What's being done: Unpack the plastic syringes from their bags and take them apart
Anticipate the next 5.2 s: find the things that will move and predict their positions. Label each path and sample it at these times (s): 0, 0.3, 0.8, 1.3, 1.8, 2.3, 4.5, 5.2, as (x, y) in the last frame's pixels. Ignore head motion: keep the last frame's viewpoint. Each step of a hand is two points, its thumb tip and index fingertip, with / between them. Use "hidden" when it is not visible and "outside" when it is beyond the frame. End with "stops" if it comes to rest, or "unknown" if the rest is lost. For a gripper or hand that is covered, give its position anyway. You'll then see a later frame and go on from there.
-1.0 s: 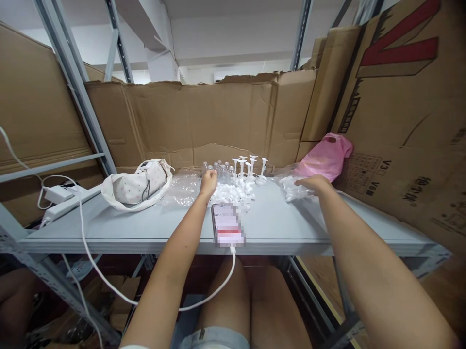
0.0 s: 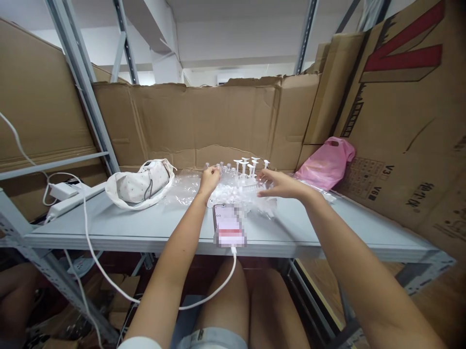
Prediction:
clear plastic bag: (244, 190) (247, 191) (261, 198) (262, 196) (258, 197) (253, 175) (297, 141) (271, 150)
clear syringe barrel: (251, 184) (257, 184) (269, 187) (271, 186) (260, 184) (251, 169) hidden (230, 179)
left hand: (218, 167)/(220, 173) (220, 167)/(224, 179) (233, 190)/(236, 189) (232, 184)/(236, 184) (243, 202)/(246, 199) (240, 183)/(242, 186) unknown
right hand: (259, 195)/(258, 183) (267, 192)/(266, 180) (283, 192)/(276, 181) (284, 192)/(276, 179) (271, 186)/(268, 169) (276, 182)/(275, 180) (343, 145)/(335, 146) (302, 150)/(303, 151)

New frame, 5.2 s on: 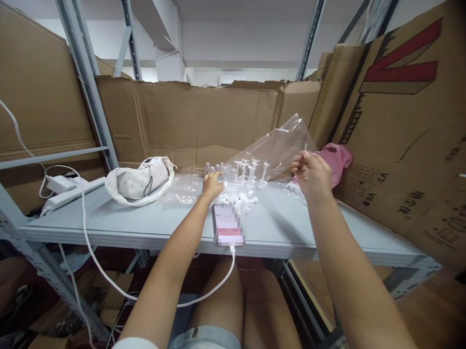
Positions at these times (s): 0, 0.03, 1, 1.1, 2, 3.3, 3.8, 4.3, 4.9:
clear plastic bag: (273, 152) (271, 155) (236, 203) (237, 206) (260, 230) (241, 177) (243, 165) (258, 155) (249, 156)
clear syringe barrel: (231, 179) (231, 179) (235, 181) (236, 181) (240, 184) (239, 179) (238, 182) (241, 185) (243, 182)
left hand: (222, 184)/(224, 175) (222, 183)/(224, 174) (225, 173)/(224, 174) (225, 174)/(224, 173) (236, 184)/(232, 191) (230, 172)/(227, 179) (229, 176)/(228, 179) (230, 188)/(231, 176) (235, 180)/(232, 177)
right hand: (303, 154)/(304, 155) (300, 155)/(302, 157) (248, 178)/(251, 182) (247, 177)/(249, 180) (246, 179)/(249, 187) (258, 173)/(254, 177) (252, 177)/(250, 180) (260, 172)/(259, 176) (256, 174)/(250, 174)

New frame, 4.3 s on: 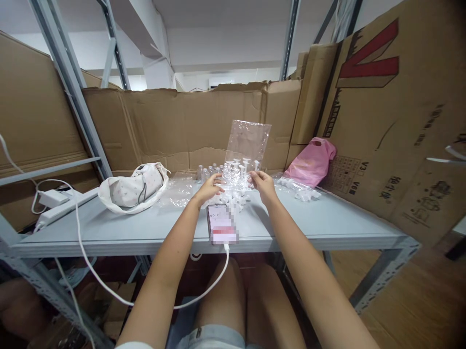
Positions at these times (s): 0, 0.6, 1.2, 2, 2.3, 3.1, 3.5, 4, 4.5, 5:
clear plastic bag: (244, 155) (235, 156) (235, 144) (187, 167) (179, 181) (179, 193) stops
clear syringe barrel: (233, 184) (234, 182) (231, 181) (232, 186) (232, 186) (230, 185) (229, 182) (240, 180) (243, 176) (265, 172)
white syringe plunger: hidden hidden hidden hidden hidden hidden (225, 182) (233, 176) (231, 169) (237, 151)
left hand: (222, 189)/(223, 176) (227, 180)/(223, 178) (221, 178)/(220, 177) (175, 186)/(168, 179) (166, 196)/(159, 188) (216, 190)/(216, 181) (215, 183)/(219, 181) (230, 175)/(234, 172) (226, 169)/(227, 163) (228, 152)/(228, 150)
right hand: (250, 171)/(250, 174) (245, 173)/(240, 173) (240, 178)/(240, 178) (244, 180)/(241, 185) (243, 181)/(240, 187) (242, 184)/(240, 189) (239, 187)/(238, 183) (237, 184)/(238, 171) (240, 182)/(242, 171) (261, 178)/(269, 170)

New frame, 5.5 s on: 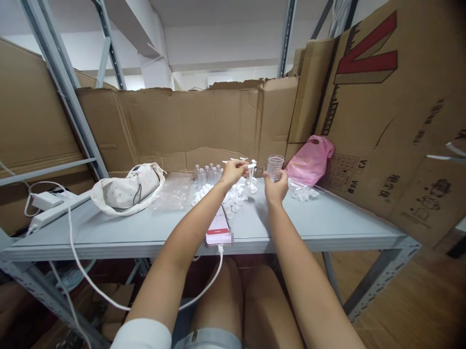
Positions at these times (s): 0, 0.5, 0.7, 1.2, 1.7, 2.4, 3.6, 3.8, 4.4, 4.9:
clear syringe barrel: (275, 168) (273, 169) (277, 170) (253, 172) (242, 182) (240, 180) (225, 191) (231, 187) (234, 182) (233, 182)
white syringe plunger: (239, 162) (249, 177) (249, 178) hidden hidden hidden hidden hidden hidden hidden
left hand: (247, 166)/(250, 165) (250, 167)/(252, 166) (251, 170)/(249, 163) (247, 186)/(242, 182) (232, 184)/(232, 182) (228, 173)/(227, 184) (214, 173)/(215, 188) unknown
right hand: (266, 173)/(275, 170) (264, 173)/(273, 171) (266, 172)/(276, 170) (251, 172)/(255, 172) (249, 171)/(250, 178) (244, 177)/(246, 176) (229, 199)/(226, 187) (232, 193)/(227, 181) (240, 187)/(235, 175) (238, 189)/(233, 176)

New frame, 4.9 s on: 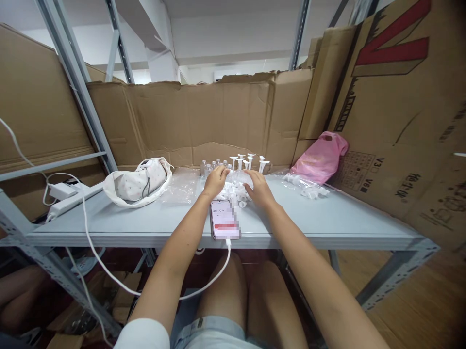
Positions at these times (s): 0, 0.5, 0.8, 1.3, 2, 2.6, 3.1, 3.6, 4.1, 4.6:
clear syringe barrel: (241, 177) (252, 173) (251, 174) (229, 170) (207, 171) (207, 169) (205, 169) hidden hidden hidden
clear plastic bag with white parts: (307, 187) (307, 187) (307, 187) (307, 187) (307, 187) (307, 187) (307, 187) (306, 188) (308, 197) (316, 164)
clear syringe with white plunger: hidden hidden hidden hidden hidden hidden hidden hidden (313, 195) (324, 164)
left hand: (229, 169)/(226, 177) (230, 182)/(223, 187) (237, 185)/(237, 176) (235, 168)/(234, 162) (209, 177)/(210, 170) (212, 174)/(212, 167) (217, 173)/(214, 163) (217, 172)/(219, 167) (222, 176)/(225, 173) (232, 177)/(235, 172)
right hand: (246, 184)/(241, 171) (254, 180)/(255, 167) (250, 179)/(253, 167) (239, 185)/(240, 171) (242, 184)/(240, 179) (242, 184)/(241, 181) (243, 183)/(241, 181) (301, 188)/(304, 186) (315, 199)/(329, 203) (331, 177)/(342, 187)

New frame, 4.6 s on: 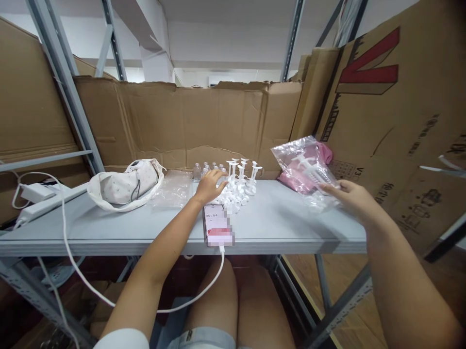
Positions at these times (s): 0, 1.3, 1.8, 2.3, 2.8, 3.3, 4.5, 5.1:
clear plastic bag with white parts: (306, 172) (232, 176) (226, 180) (230, 191) (234, 198) (236, 180) (267, 165) (254, 163)
clear syringe with white plunger: (313, 172) (242, 178) (240, 182) (241, 188) (238, 192) (234, 173) (213, 155) (221, 162)
left hand: (226, 182)/(229, 177) (227, 181)/(231, 169) (209, 169)/(211, 168) (212, 183)/(215, 181) (219, 199)/(227, 190) (224, 185)/(226, 172) (210, 170)/(207, 165) (218, 177)/(216, 173)
right hand: (320, 184)/(329, 193) (245, 185)/(251, 180) (244, 190)/(249, 181) (246, 193)/(249, 184) (244, 197)/(246, 187) (257, 179)/(269, 165) (290, 170)/(291, 177) (266, 163)/(270, 161)

